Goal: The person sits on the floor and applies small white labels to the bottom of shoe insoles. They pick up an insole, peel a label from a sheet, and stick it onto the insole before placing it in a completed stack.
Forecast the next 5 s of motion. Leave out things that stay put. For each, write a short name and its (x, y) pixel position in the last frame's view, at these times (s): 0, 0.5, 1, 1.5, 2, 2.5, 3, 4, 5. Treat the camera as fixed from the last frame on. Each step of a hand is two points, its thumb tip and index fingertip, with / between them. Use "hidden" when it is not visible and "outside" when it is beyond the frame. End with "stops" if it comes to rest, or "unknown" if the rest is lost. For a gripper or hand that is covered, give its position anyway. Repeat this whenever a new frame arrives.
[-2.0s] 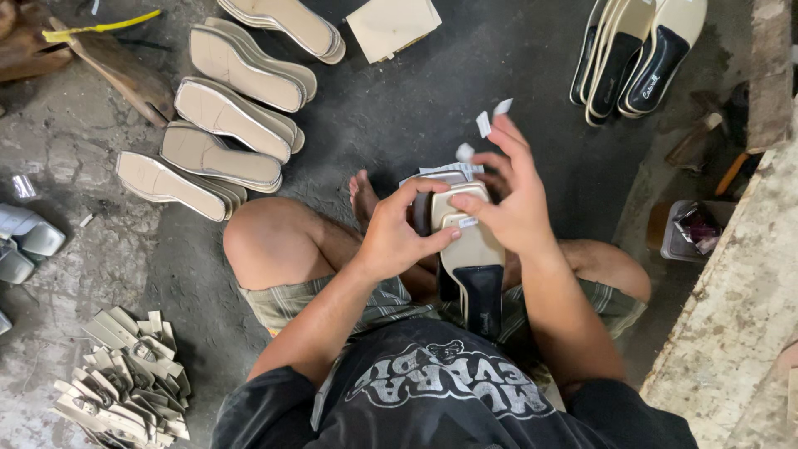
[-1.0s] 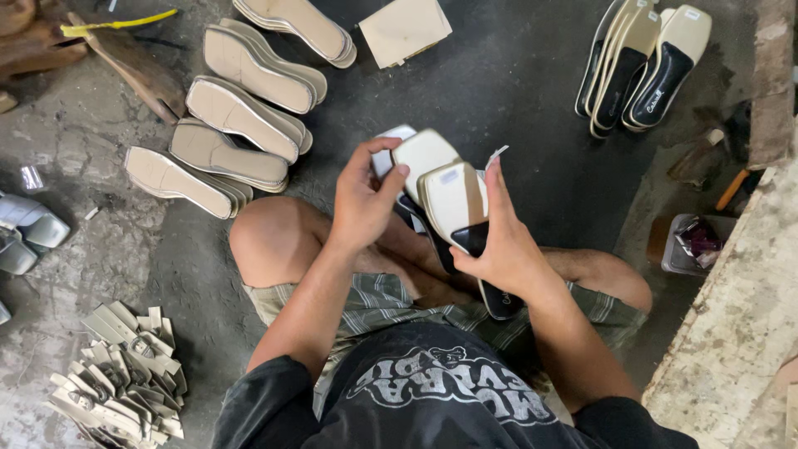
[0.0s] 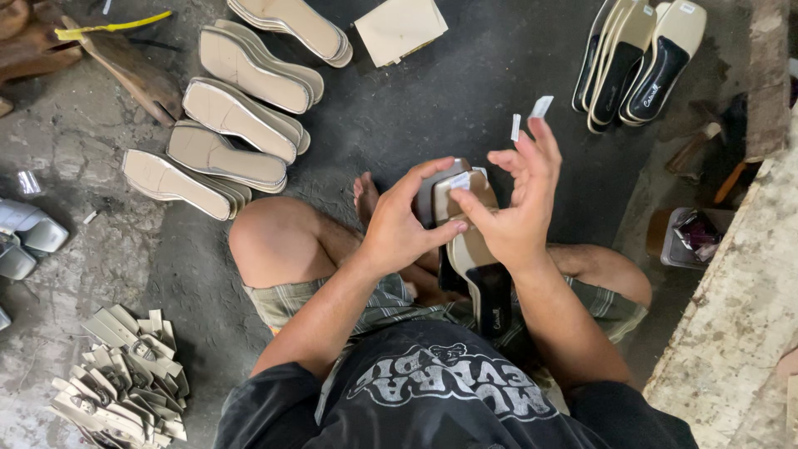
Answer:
stack of beige and black insoles: (474, 249) (472, 246) (485, 249) (487, 245) (461, 208) (460, 155) (543, 20) (603, 88) (603, 88)
folded beige sheet: (401, 29) (401, 29) (401, 29) (401, 29) (401, 29) (401, 29) (401, 29) (401, 29) (120, 271)
small white labels: (529, 117) (517, 121) (539, 106) (531, 107) (535, 119) (524, 133) outside (589, 48) (545, 171)
left hand: (465, 225)/(450, 159) (464, 225)/(452, 159) (471, 230)/(451, 144) (480, 231)/(464, 138) (448, 191)/(412, 106) (465, 135)/(439, 91) (469, 140)/(442, 107) (439, 86)/(415, 1) (170, 249)/(79, 259)
right hand: (459, 189)/(516, 138) (474, 194)/(521, 138) (498, 173)/(551, 113) (476, 170)/(538, 122) (475, 213)/(534, 127) (452, 220)/(522, 142) (523, 78)/(588, 2) (546, 123)/(585, 62) (513, 216)/(547, 174)

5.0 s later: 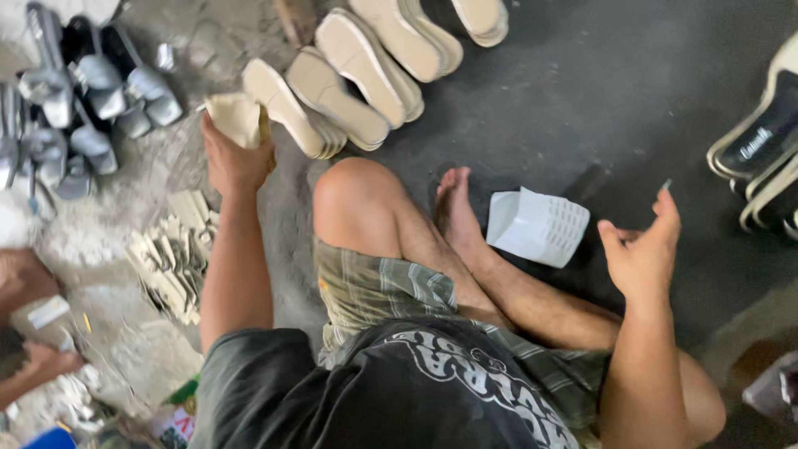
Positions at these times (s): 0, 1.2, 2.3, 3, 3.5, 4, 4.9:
stack of beige and black insoles: (292, 110) (300, 106) (264, 86) (539, 288) (540, 285) (544, 294) (555, 301)
folded beige sheet: (234, 118) (297, 219) stops
small white labels: (666, 186) (648, 195) (655, 197) (627, 185) (645, 205) (661, 203) (640, 211)
left hand: (274, 134)/(206, 111) (333, 122)/(275, 101) (305, 96)/(232, 75) (526, 259)/(550, 237) (538, 268)/(558, 240) (545, 277)/(562, 248) (559, 299)/(579, 252)
right hand: (605, 223)/(666, 189) (602, 231)/(652, 200) (610, 226)/(662, 194) (544, 256)/(638, 200) (583, 261)/(650, 221) (565, 254)/(660, 216) (569, 256)/(648, 220)

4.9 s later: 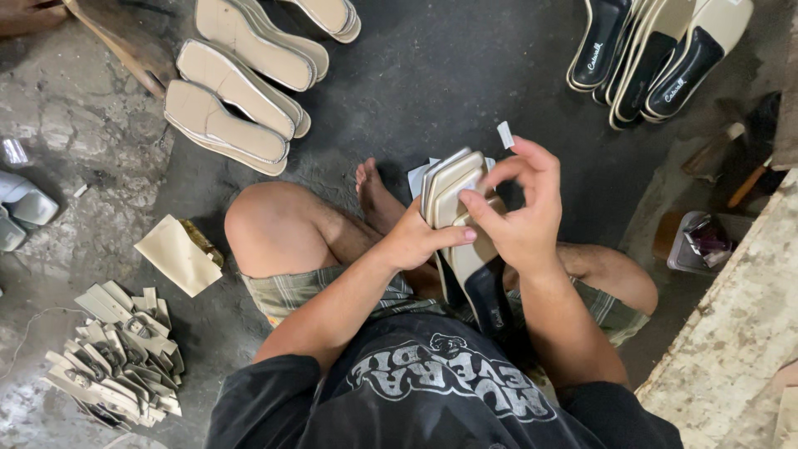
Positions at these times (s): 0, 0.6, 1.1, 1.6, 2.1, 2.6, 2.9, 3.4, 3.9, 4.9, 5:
stack of beige and black insoles: (466, 239) (467, 240) (479, 252) (478, 251) (479, 254) (422, 183) (447, 188) (454, 234) (463, 242) (445, 163) (441, 159)
small white labels: (505, 135) (496, 145) (494, 137) (493, 131) (491, 124) (492, 150) (493, 165) hidden hidden hidden hidden
left hand: (472, 237)/(475, 189) (468, 237)/(470, 189) (476, 245)/(478, 198) (476, 250)/(481, 204) (475, 252)/(481, 208) (408, 175)/(409, 137) (419, 210)/(443, 163) (461, 217)/(447, 152) (474, 234)/(459, 156) (435, 179)/(408, 134) (432, 175)/(403, 133)
right hand: (464, 195)/(513, 140) (468, 196)/(502, 152) (467, 181)/(477, 168) (478, 184)/(481, 174) (478, 177)/(499, 124) (442, 257)/(494, 177) (440, 248)/(501, 173) (481, 198)/(486, 181) (457, 169)/(463, 160) (422, 239)/(448, 171) (422, 242)/(446, 169)

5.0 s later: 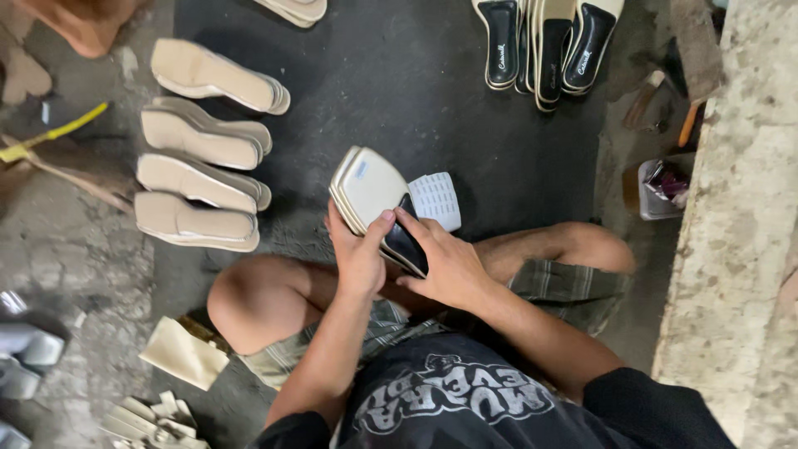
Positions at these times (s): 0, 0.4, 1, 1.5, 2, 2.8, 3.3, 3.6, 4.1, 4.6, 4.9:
stack of beige and black insoles: (378, 207) (416, 139) (455, 5) (486, 62) stops
white label sheet: (433, 202) (433, 202) (433, 202) (433, 202) (427, 215) (379, 220) (376, 221) (393, 238) (402, 245) stops
left hand: (390, 216)/(356, 186) (365, 205)/(333, 171) (375, 199)/(354, 168) (324, 174)/(296, 148) (409, 211)/(395, 187) (421, 229)/(416, 216) (421, 225)/(416, 220) (425, 226)/(420, 222) (429, 231)/(421, 213) (432, 233)/(420, 223) (434, 238)/(419, 230)
right hand: (401, 280)/(402, 207) (414, 200)/(432, 120) (437, 55)/outside (479, 94)/(495, 67) (462, 182)/(470, 170) (430, 228)/(433, 211) (429, 227)/(427, 216) (433, 225)/(432, 213) (439, 217)/(440, 210) (441, 222)/(439, 203) (436, 230)/(427, 194)

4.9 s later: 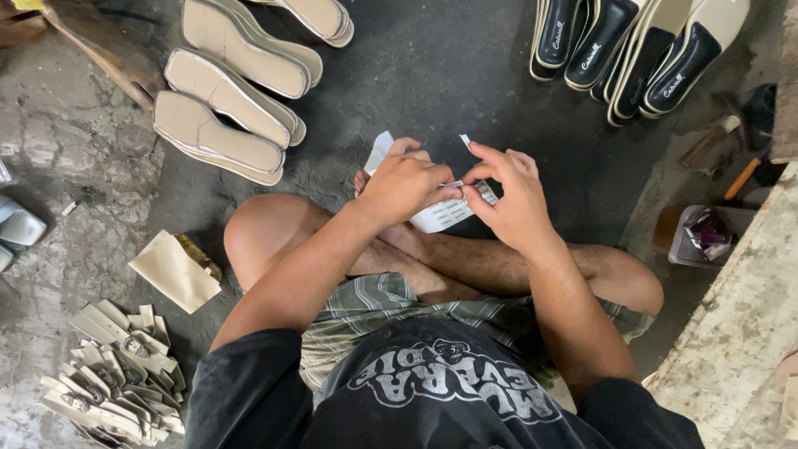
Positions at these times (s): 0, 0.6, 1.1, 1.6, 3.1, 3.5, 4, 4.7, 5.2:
stack of beige and black insoles: (219, 137) (219, 137) (219, 137) (219, 137) (203, 155) (162, 160) (413, 214) (432, 245) (442, 253)
white label sheet: (434, 193) (448, 187) (442, 189) (443, 191) (421, 160) stops
small white labels: (465, 141) (489, 122) (484, 114) (478, 121) (511, 159) (511, 140) (519, 133) (535, 119) (504, 134)
left hand: (458, 199)/(442, 187) (453, 191)/(441, 179) (452, 202)/(449, 178) (453, 194)/(443, 188) (228, 142)/(145, 120) (185, 144)/(80, 130) (436, 249)/(367, 135) (431, 209)/(416, 160) (445, 221)/(436, 175)
right hand: (465, 190)/(470, 147) (473, 185)/(493, 132) (468, 189)/(488, 121) (469, 190)/(477, 129) (504, 179)/(522, 146) (494, 174)/(519, 134) (457, 234)/(409, 209) (484, 194)/(554, 133) (445, 191)/(501, 144)

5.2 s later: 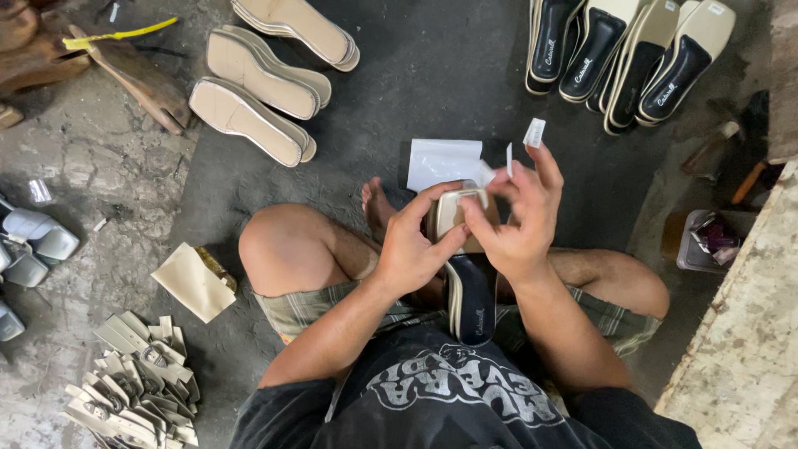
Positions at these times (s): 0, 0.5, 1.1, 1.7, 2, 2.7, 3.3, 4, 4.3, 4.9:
stack of beige and black insoles: (466, 259) (452, 223) (459, 242) (475, 256) (459, 232) (453, 233) (477, 260) (482, 255) (481, 258) (487, 264)
small white labels: (524, 142) (492, 135) (531, 144) (512, 126) (494, 121) (505, 148) (504, 115) (512, 105) (503, 114) (497, 115)
left hand: (468, 228)/(457, 184) (433, 184)/(416, 152) (447, 210)/(425, 159) (468, 234)/(450, 182) (446, 209)/(425, 163) (438, 204)/(407, 144) (470, 236)/(454, 162) (475, 246)/(453, 160) (476, 244)/(446, 150) (478, 254)/(459, 163)
right hand: (467, 199)/(522, 152) (448, 242)/(485, 153) (479, 215)/(521, 158) (457, 198)/(508, 136) (455, 229)/(488, 135) (457, 242)/(503, 163) (471, 190)/(511, 130) (480, 182)/(519, 114) (478, 185)/(517, 129) (476, 188)/(513, 118)

